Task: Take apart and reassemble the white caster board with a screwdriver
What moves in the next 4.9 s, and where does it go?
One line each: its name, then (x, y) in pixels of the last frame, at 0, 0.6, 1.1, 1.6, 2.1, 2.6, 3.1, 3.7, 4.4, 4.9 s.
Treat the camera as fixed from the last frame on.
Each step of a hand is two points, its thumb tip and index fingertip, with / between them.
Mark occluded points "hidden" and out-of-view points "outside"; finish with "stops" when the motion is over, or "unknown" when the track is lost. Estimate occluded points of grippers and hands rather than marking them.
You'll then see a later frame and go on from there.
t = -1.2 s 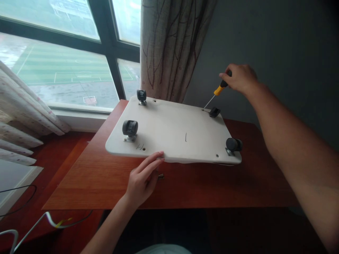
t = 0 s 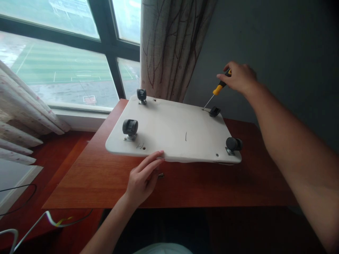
yellow and black screwdriver: (219, 88) (218, 88) (218, 88) (218, 89) (218, 89) (217, 88) (217, 87) (216, 85) (182, 177) (121, 171)
small metal screw: (162, 174) (162, 174) (162, 174) (162, 174) (162, 174) (162, 174) (162, 174) (162, 174) (159, 177) (157, 180)
left hand: (155, 169)/(165, 162) (155, 169)/(165, 162) (155, 169)/(165, 162) (155, 169)/(165, 162) (155, 170)/(165, 162) (155, 170)/(165, 162) (155, 170)/(165, 162) (154, 171)/(163, 163) (170, 192)/(172, 178) (128, 177)/(110, 153)
right hand: (218, 78)/(222, 72) (219, 78)/(220, 73) (218, 80)/(219, 72) (222, 77)/(220, 72) (220, 79)/(222, 70) (218, 78)/(225, 71) (215, 77)/(226, 70) (219, 73)/(226, 62) (183, 178)/(185, 161) (161, 181)/(156, 180)

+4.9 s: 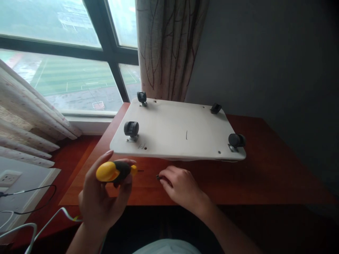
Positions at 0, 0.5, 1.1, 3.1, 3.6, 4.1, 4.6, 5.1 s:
yellow and black screwdriver: (122, 170) (121, 171) (128, 172) hidden (121, 116) (127, 111) (131, 106) (139, 108)
small metal screw: (158, 178) (158, 177) (154, 162) hidden (155, 149) (154, 149) (153, 149) (157, 149)
left hand: (130, 176)/(111, 153) (131, 175)/(112, 152) (136, 175)/(121, 157) unknown
right hand: (163, 179)/(159, 178) (160, 180)/(158, 179) (154, 164)/(153, 164) (199, 177)/(194, 173) stops

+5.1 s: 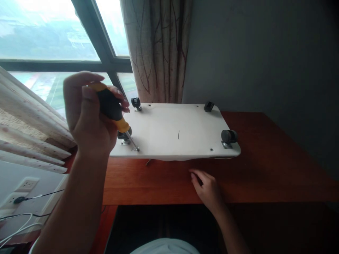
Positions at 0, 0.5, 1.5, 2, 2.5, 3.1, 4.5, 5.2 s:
yellow and black screwdriver: (115, 114) (120, 114) (119, 115) (116, 115) (117, 119) (117, 119) (111, 116) (107, 119)
left hand: (85, 84)/(103, 83) (97, 86)/(109, 86) (94, 89)/(100, 87) (96, 89)/(96, 84) (96, 98)/(107, 91) (90, 97)/(114, 93) (64, 85)/(113, 101) (79, 97)/(100, 91)
right hand: (194, 175)/(188, 172) (194, 175)/(189, 172) (191, 168)/(195, 151) stops

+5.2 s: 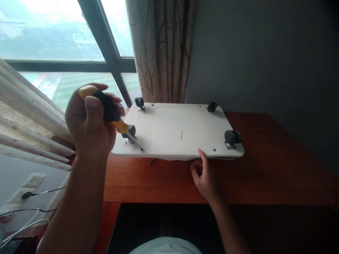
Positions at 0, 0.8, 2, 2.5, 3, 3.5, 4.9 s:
yellow and black screwdriver: (114, 117) (119, 120) (118, 118) (120, 120) (123, 119) (128, 118) (121, 118)
left hand: (88, 95)/(107, 90) (88, 81)/(115, 90) (87, 69)/(110, 94) (109, 89)/(111, 95) (102, 90)/(117, 93) (97, 88)/(122, 90) (88, 90)/(113, 96)

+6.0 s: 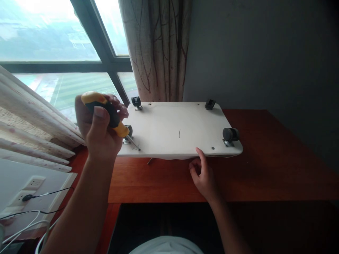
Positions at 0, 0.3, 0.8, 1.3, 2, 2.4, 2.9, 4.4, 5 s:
yellow and black screwdriver: (114, 122) (116, 118) (118, 118) (117, 121) (120, 120) (121, 121) (122, 119) (118, 121) (115, 120)
small metal screw: (149, 161) (149, 161) (149, 161) (149, 161) (149, 161) (149, 161) (149, 161) (152, 167) (152, 145)
left hand: (100, 102)/(104, 103) (83, 94)/(108, 95) (81, 88)/(112, 96) (109, 105)/(101, 102) (97, 104)/(108, 97) (95, 106)/(108, 100) (111, 107)/(113, 99) (110, 110)/(111, 98) (122, 122)/(104, 92)
right hand: (192, 166)/(195, 149) (192, 167)/(195, 149) (192, 166)/(195, 149) (192, 166)/(195, 149) (192, 166)/(195, 149) (192, 167)/(195, 149) (192, 166)/(195, 149) (152, 176)/(153, 174) (167, 177)/(161, 177)

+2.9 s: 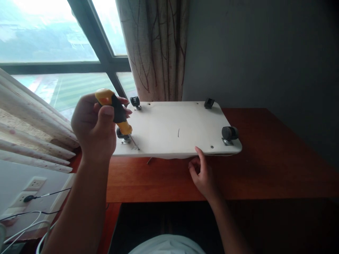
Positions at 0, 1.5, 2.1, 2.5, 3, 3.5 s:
yellow and black screwdriver: (120, 119) (116, 120) (113, 119) (99, 73) (124, 70) (130, 72)
small metal screw: (149, 160) (150, 166) (146, 146) (143, 125) (146, 103) (143, 102)
left hand: (109, 106)/(110, 98) (107, 110)/(108, 98) (120, 121)/(101, 92) (103, 68)/(85, 51) (128, 64)/(114, 54) (133, 65)/(121, 57)
right hand: (192, 165)/(195, 148) (152, 175)/(152, 173) (167, 176)/(160, 176) (156, 129)/(154, 127) (151, 102)/(150, 100) (155, 106)/(151, 101)

